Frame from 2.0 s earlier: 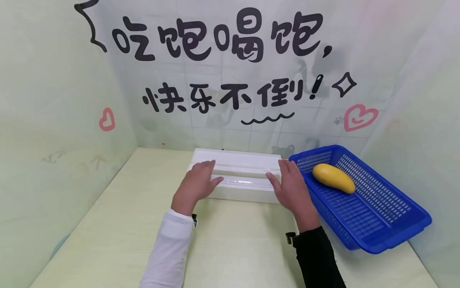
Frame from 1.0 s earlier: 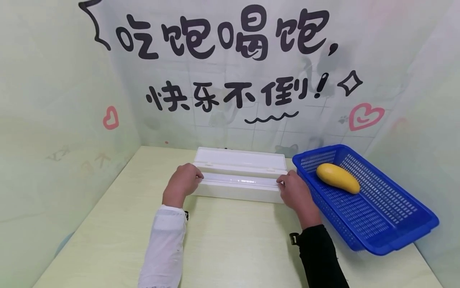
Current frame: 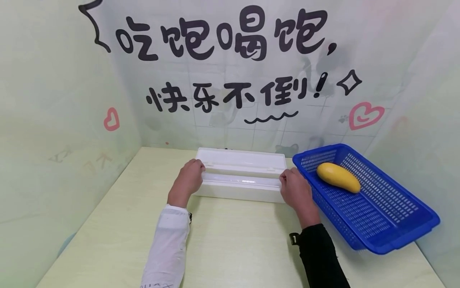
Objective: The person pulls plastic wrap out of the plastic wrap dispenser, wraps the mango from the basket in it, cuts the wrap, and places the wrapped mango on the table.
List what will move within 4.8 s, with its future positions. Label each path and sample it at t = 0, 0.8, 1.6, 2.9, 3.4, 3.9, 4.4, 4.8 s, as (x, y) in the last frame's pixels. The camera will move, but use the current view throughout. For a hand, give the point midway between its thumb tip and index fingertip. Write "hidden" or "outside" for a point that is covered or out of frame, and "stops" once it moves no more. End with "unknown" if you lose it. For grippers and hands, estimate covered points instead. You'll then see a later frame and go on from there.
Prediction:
clear plastic wrap sheet: (242, 179) (242, 178) (243, 174) (243, 170) (243, 168) (243, 167) stops
left hand: (197, 170) (200, 171) (199, 162) (195, 153) (194, 150) (192, 148) (191, 146) (189, 145)
right hand: (275, 179) (275, 176) (279, 169) (284, 161) (286, 160) (287, 158) (289, 156) (291, 155)

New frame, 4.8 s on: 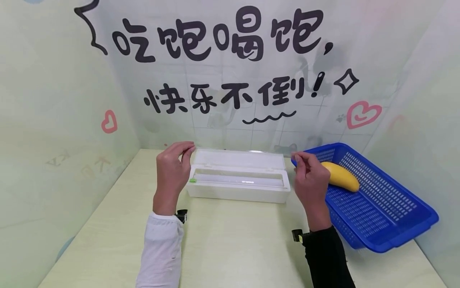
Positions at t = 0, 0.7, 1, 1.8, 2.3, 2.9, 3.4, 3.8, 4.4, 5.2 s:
clear plastic wrap sheet: (242, 165) (242, 162) (242, 160) (242, 157) (242, 155) (242, 154) (242, 153) (246, 160) (244, 211) (240, 234)
left hand: (187, 146) (185, 141) (184, 139) (183, 133) (182, 130) (179, 126) (178, 124) (182, 139) (187, 233) (185, 273)
right hand: (289, 154) (290, 147) (291, 145) (294, 135) (297, 132) (301, 128) (304, 125) (310, 141) (303, 244) (286, 287)

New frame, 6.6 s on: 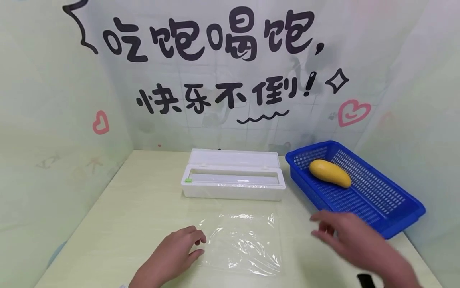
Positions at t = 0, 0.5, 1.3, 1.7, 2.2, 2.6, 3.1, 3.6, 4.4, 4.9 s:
yellow mango: (331, 173) (331, 173) (324, 170) (324, 171) (327, 168) (331, 163) (332, 160) (329, 154) (321, 149) (308, 150)
left hand: (197, 249) (189, 260) (181, 261) stops
right hand: (302, 228) (331, 157) (321, 172) (321, 172) (325, 169) (328, 165) (330, 162) (328, 156) (316, 152) (304, 154)

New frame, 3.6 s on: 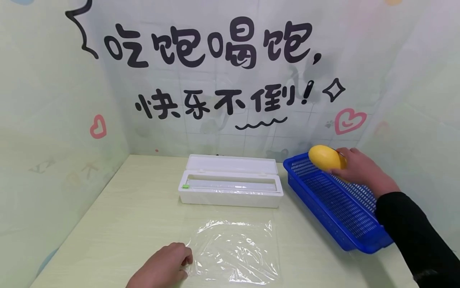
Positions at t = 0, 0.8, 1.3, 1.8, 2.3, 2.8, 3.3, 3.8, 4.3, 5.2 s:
yellow mango: (329, 161) (320, 158) (307, 159) (288, 164) (264, 178) (243, 193) (234, 214) (232, 220) stops
left hand: (179, 269) (178, 269) (178, 270) (178, 270) (178, 271) (177, 269) (176, 269) (177, 269) (177, 269) (177, 259)
right hand: (325, 162) (314, 158) (302, 160) (285, 165) (261, 179) (239, 193) (230, 213) (229, 218) stops

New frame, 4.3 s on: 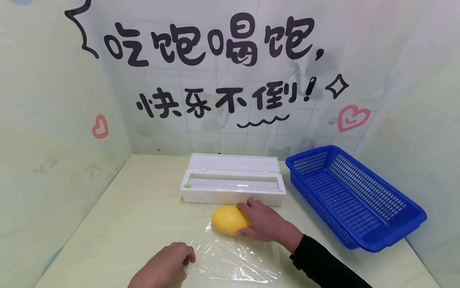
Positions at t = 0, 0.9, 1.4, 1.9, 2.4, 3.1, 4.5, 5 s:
clear plastic wrap sheet: (234, 246) (234, 245) (240, 241) (249, 238) (249, 238) (247, 236) (248, 236) (251, 237)
left hand: (179, 267) (179, 258) (200, 222) (230, 196) (231, 202) (230, 203) (229, 219) (228, 220)
right hand: (231, 220) (231, 219) (230, 219) (231, 219) (232, 218) (231, 218) (234, 217) (264, 234)

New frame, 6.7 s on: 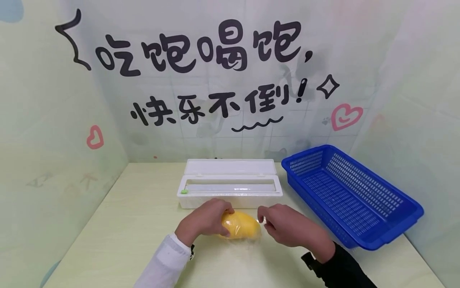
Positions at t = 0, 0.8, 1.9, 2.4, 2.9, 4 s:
clear plastic wrap sheet: (247, 230) (241, 226) (240, 227) (240, 226) stops
left hand: (225, 224) (224, 224) (228, 227) (231, 221) (230, 218) (230, 211)
right hand: (257, 224) (234, 212) (232, 221) (230, 217) (232, 214) (234, 218)

